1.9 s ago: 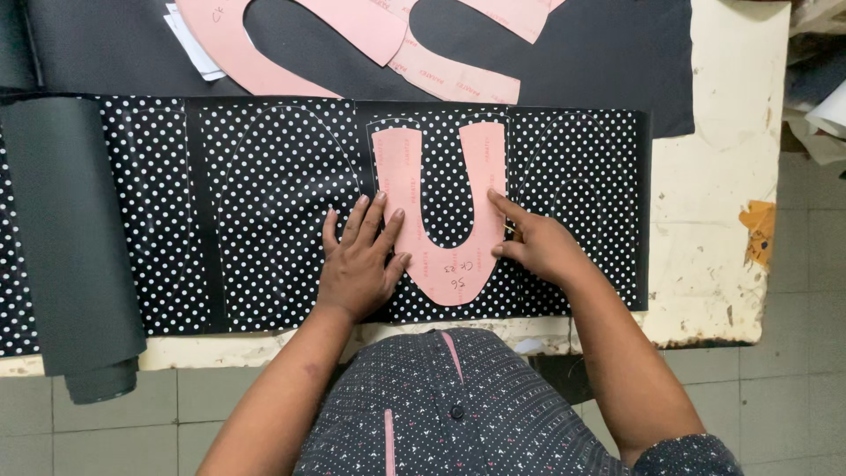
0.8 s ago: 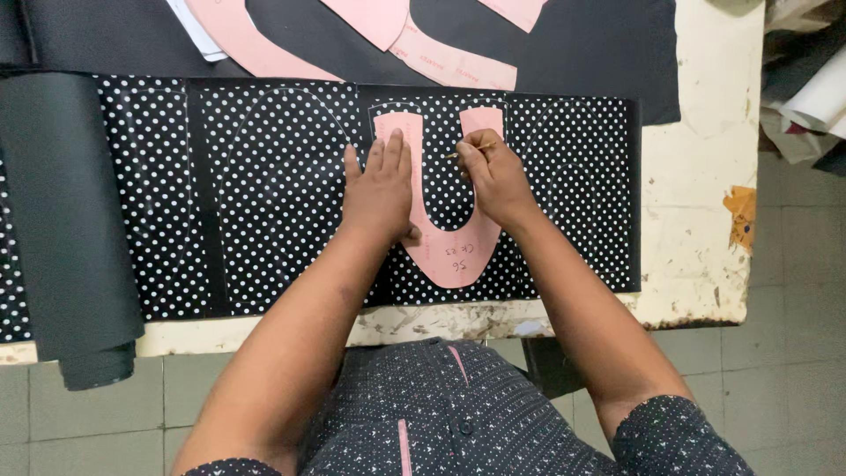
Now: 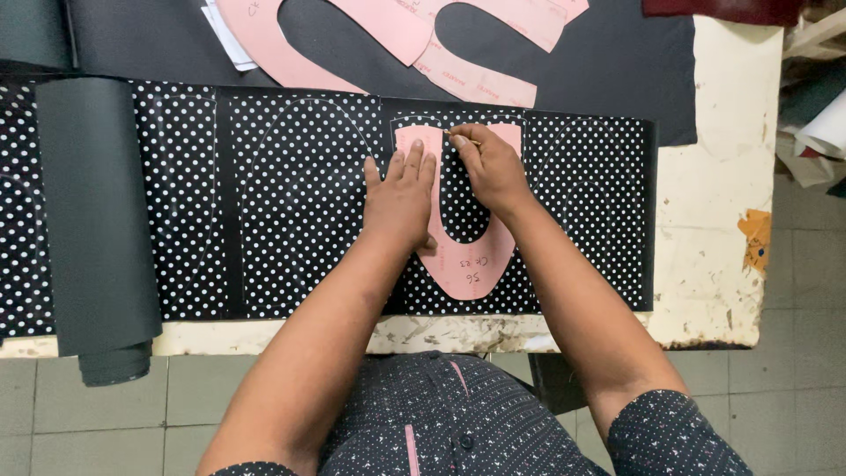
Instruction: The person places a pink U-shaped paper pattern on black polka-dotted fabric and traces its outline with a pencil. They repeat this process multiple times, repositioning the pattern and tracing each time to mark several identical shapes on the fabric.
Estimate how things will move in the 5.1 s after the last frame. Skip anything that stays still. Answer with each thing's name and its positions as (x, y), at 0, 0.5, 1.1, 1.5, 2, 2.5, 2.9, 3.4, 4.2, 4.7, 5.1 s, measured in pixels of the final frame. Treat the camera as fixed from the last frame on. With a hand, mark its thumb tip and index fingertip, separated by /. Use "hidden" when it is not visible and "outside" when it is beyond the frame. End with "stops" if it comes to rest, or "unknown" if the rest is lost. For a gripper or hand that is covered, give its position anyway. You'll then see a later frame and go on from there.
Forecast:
pink U-shaped paper pattern marked 36: (467, 262) (461, 264) (468, 259) (471, 261) (473, 264) (476, 263) (475, 262) (472, 263) (468, 258) (459, 280) (461, 266)
thin yellowish pencil: (464, 138) (453, 231) (499, 207) (493, 166) (486, 134) (495, 119) (535, 119) (533, 205) (473, 294) (425, 232) (441, 197)
left hand: (426, 251)/(430, 154) (431, 247)/(429, 151) (434, 204)/(431, 161) (451, 194)/(477, 168) (448, 205)/(489, 164) (449, 201)/(490, 164) (454, 202)/(490, 163) (448, 207)/(488, 162) (428, 241)/(432, 166) (421, 199)/(434, 168) (426, 182)/(429, 185)
right hand: (456, 135)/(452, 130) (458, 230)/(458, 229) (493, 209)/(498, 208) (491, 160)/(495, 161) (485, 126)/(489, 127) (494, 113)/(495, 116) (536, 111)/(535, 116) (535, 205)/(534, 203) (469, 299)/(470, 291) (425, 234)/(427, 227) (445, 195)/(447, 192)

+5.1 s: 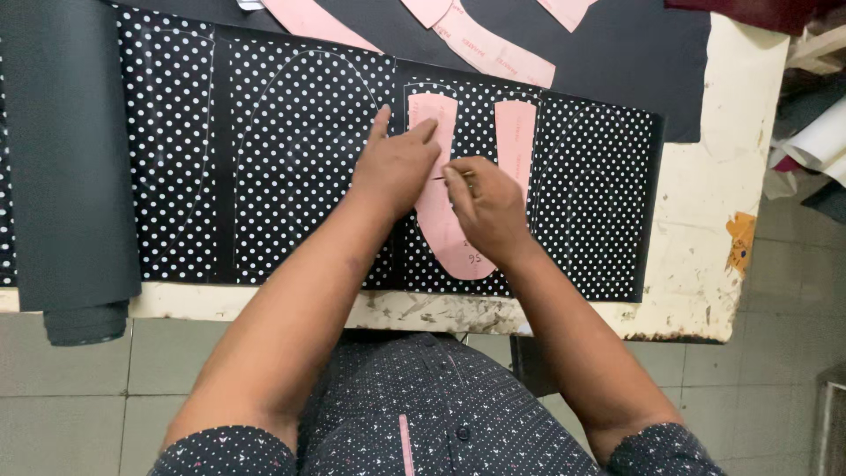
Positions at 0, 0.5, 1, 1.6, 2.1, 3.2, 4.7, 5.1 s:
pink U-shaped paper pattern marked 36: (457, 249) (482, 245) (478, 241) (479, 242) (472, 243) (368, 212) (333, 86) (340, 105)
thin yellowish pencil: (446, 176) (418, 180) (416, 112) (434, 90) (466, 101) (468, 279) (420, 207) (427, 223)
left hand: (428, 159)/(430, 163) (457, 200)/(456, 173) (454, 170)/(439, 126) (449, 174)/(442, 149) (443, 180)/(440, 173) (233, 203)/(236, 208) (221, 207)/(228, 182) (271, 248)/(256, 196)
right hand: (450, 174)/(451, 171) (420, 173)/(418, 172) (410, 96)/(415, 95) (428, 82)/(431, 81) (474, 90)/(475, 91) (462, 282)/(452, 276) (404, 209)/(399, 201) (402, 226)/(406, 214)

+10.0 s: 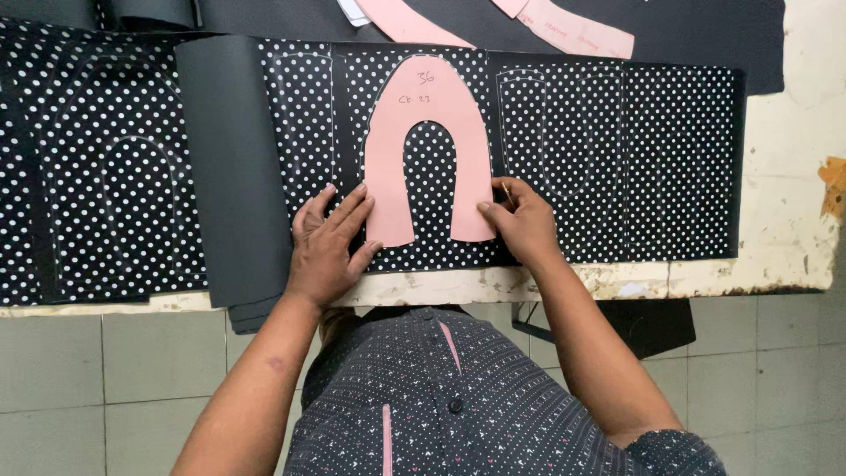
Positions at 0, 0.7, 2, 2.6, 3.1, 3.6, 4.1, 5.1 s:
left hand: (379, 246)/(370, 202) (380, 250)/(369, 206) (379, 251)/(371, 205) (378, 251)/(370, 205) (380, 251)/(373, 206) (380, 250)/(373, 206) (373, 199)/(388, 158) (386, 236)/(392, 159)

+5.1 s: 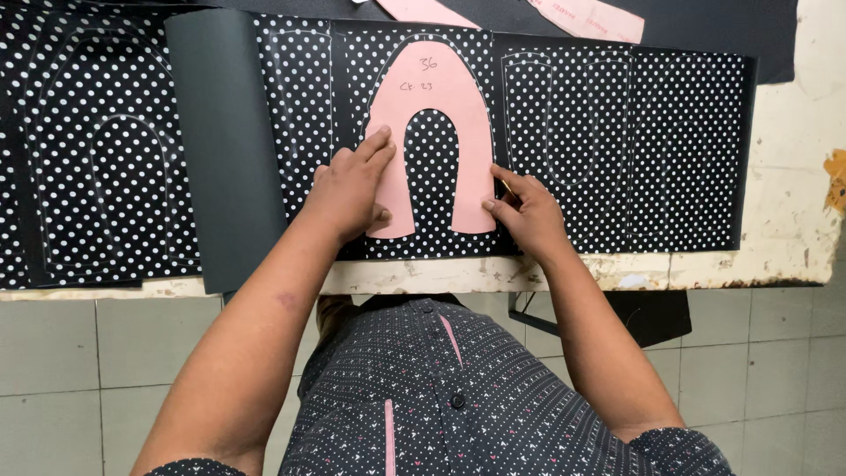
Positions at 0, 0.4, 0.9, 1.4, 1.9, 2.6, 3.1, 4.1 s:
pink U-shaped paper pattern marked 36: (428, 89) (427, 88) (433, 88) (437, 88) (447, 56) (440, 95) (433, 92) (432, 93)
thin yellowish pencil: (508, 189) (508, 183) (379, 214) (377, 161) (375, 107) (435, 34) (495, 108) (505, 231)
left hand: (384, 224)/(391, 144) (397, 205)/(386, 180) (438, 219)/(430, 185) (446, 212)/(430, 180) (429, 166)/(412, 125) (438, 157)/(470, 127) (414, 164)/(469, 130) (409, 171)/(464, 127)
right hand: (487, 207)/(494, 169) (488, 197)/(495, 166) (382, 207)/(380, 203) (369, 224)/(371, 221) (367, 96)/(375, 101) (434, 26)/(439, 27) (495, 105)/(496, 109) (508, 236)/(508, 233)

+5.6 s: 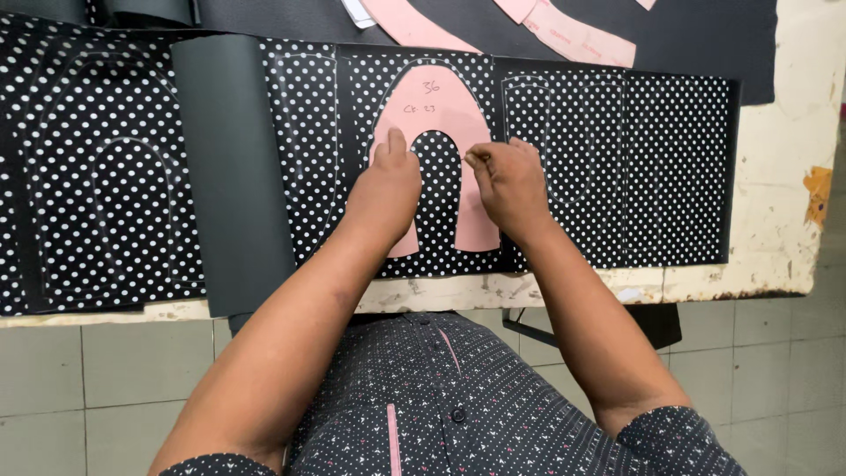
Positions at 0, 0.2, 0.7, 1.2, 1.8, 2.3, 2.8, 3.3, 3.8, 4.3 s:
pink U-shaped paper pattern marked 36: (431, 110) (433, 110) (432, 109) (433, 108) (433, 107) (433, 108) (433, 107) (431, 105) (559, 97) (558, 98)
thin yellowish pencil: (471, 159) (463, 137) (424, 140) (427, 228) (434, 251) (413, 259) (395, 260) (504, 223) (593, 226) hidden
roll of polka-dot fabric with dark gray backing: (234, 180) (234, 180) (234, 180) (234, 180) (234, 180) (234, 180) (234, 180) (234, 180) (231, 171) (196, 176)
left hand: (396, 188)/(399, 170) (395, 191)/(399, 176) (400, 224)/(405, 175) (400, 225)/(404, 168) (402, 221)/(404, 167) (400, 223)/(402, 165) (400, 221)/(401, 165) (398, 215)/(387, 171) (297, 226)/(224, 184) (207, 225)/(171, 200)
right hand: (468, 156)/(472, 160) (457, 136)/(462, 138) (422, 139)/(423, 138) (432, 234)/(428, 229) (439, 256)/(438, 251) (414, 265)/(411, 260) (403, 264)/(398, 259) (488, 226)/(496, 218) (572, 214)/(579, 213) (573, 211)/(592, 210)

